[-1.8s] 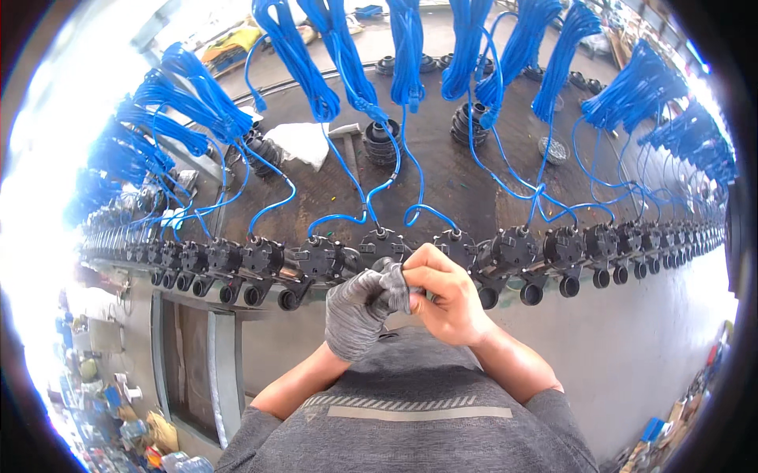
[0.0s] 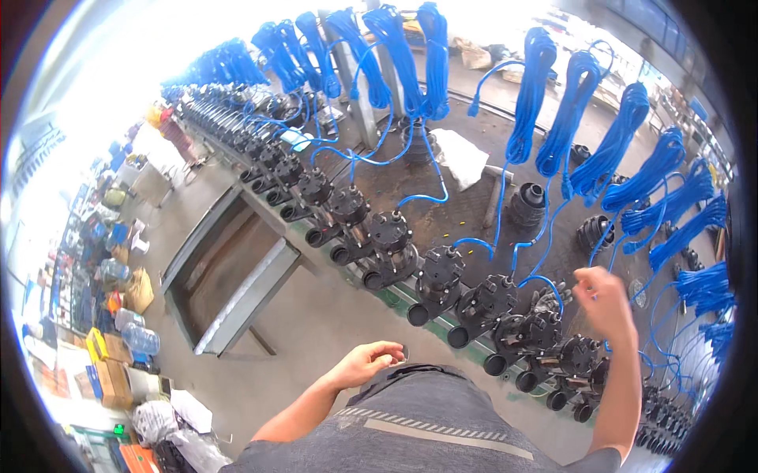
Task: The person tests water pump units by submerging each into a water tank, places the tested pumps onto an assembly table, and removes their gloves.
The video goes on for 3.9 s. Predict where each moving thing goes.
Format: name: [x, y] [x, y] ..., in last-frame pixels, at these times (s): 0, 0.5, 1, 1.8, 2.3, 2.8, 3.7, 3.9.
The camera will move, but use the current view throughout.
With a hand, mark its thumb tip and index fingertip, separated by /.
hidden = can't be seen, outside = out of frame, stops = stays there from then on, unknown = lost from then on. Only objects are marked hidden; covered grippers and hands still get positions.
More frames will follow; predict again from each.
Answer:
left hand: [390, 358]/[401, 349] [365, 306]/[380, 295] [327, 269]/[339, 277] [526, 86]/[621, 76] [198, 137]/[290, 30] [159, 194]/[192, 92] [208, 267]/[231, 214] [276, 256]/[307, 229]

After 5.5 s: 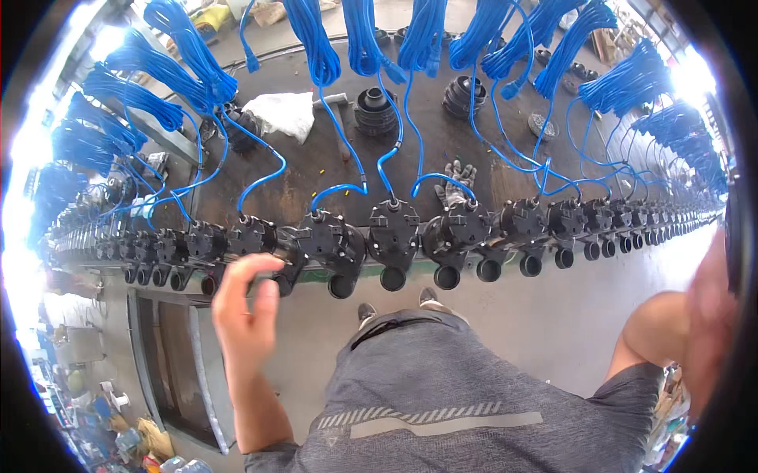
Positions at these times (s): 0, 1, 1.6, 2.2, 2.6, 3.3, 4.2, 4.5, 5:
black electronic box with cables: hidden hidden hidden hidden hidden [478, 318] [539, 316] [543, 316] [540, 310]
left hand: [271, 286]/[274, 270] [343, 363]/[344, 369] [461, 325]/[470, 320] [482, 325]/[478, 316] [446, 306]/[452, 305] [458, 344]/[483, 299] [530, 311]/[533, 301] [533, 331]/[535, 303] [555, 310]/[541, 305]

